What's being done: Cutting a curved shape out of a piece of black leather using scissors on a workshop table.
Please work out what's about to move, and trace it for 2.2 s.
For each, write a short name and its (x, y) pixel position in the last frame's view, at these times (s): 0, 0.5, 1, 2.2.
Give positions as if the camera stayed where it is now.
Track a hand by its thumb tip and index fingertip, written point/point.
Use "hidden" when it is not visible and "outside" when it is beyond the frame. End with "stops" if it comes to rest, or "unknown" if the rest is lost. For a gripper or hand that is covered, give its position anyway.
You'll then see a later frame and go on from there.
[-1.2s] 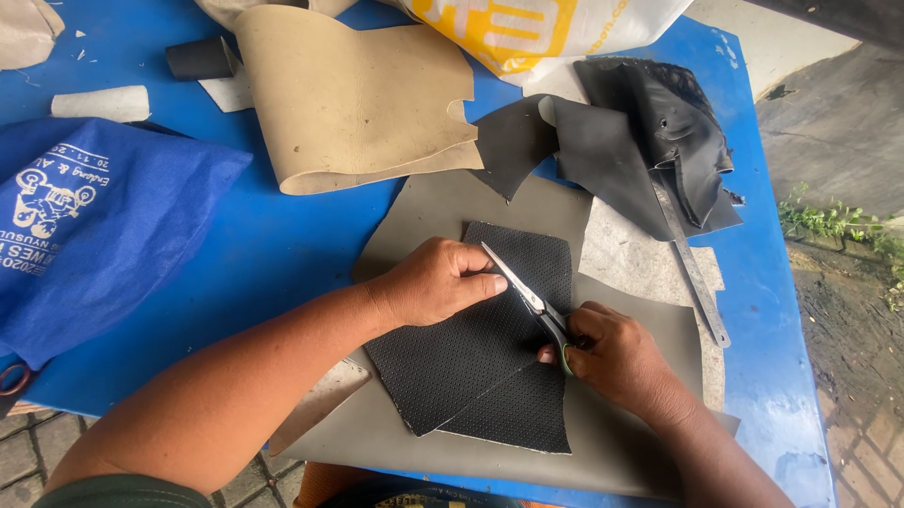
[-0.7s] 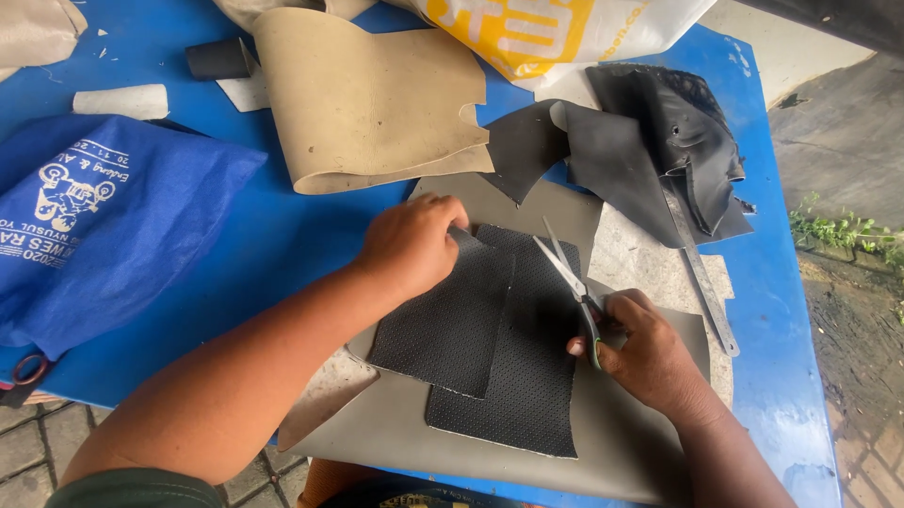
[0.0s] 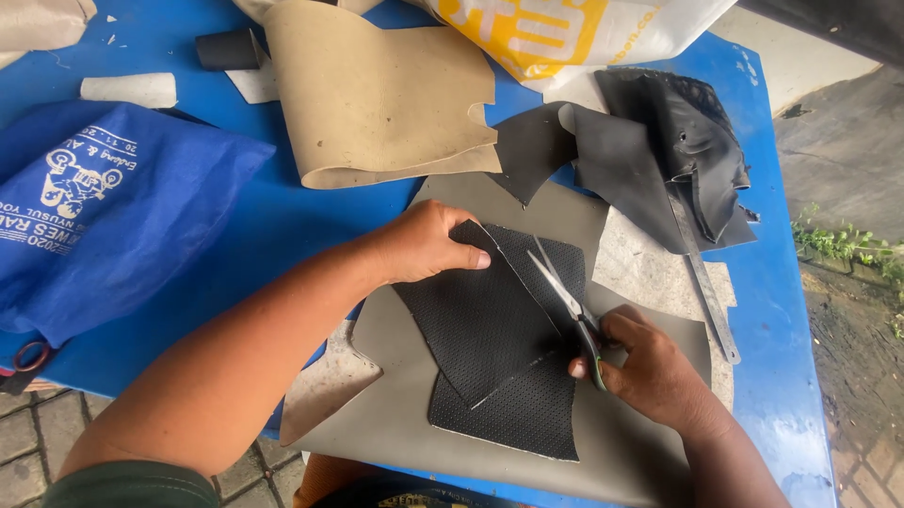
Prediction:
scissors with black and green handles: (578, 313) (560, 313) (554, 315) (554, 319)
black textured leather piece: (480, 313) (494, 336) (489, 340) (488, 345)
left hand: (484, 259)/(488, 252) (515, 280)/(517, 269) (510, 281)/(519, 277) (515, 286)/(527, 284)
right hand: (576, 366)/(607, 353) (561, 368)/(599, 355) (552, 367)/(592, 355) (547, 372)/(588, 360)

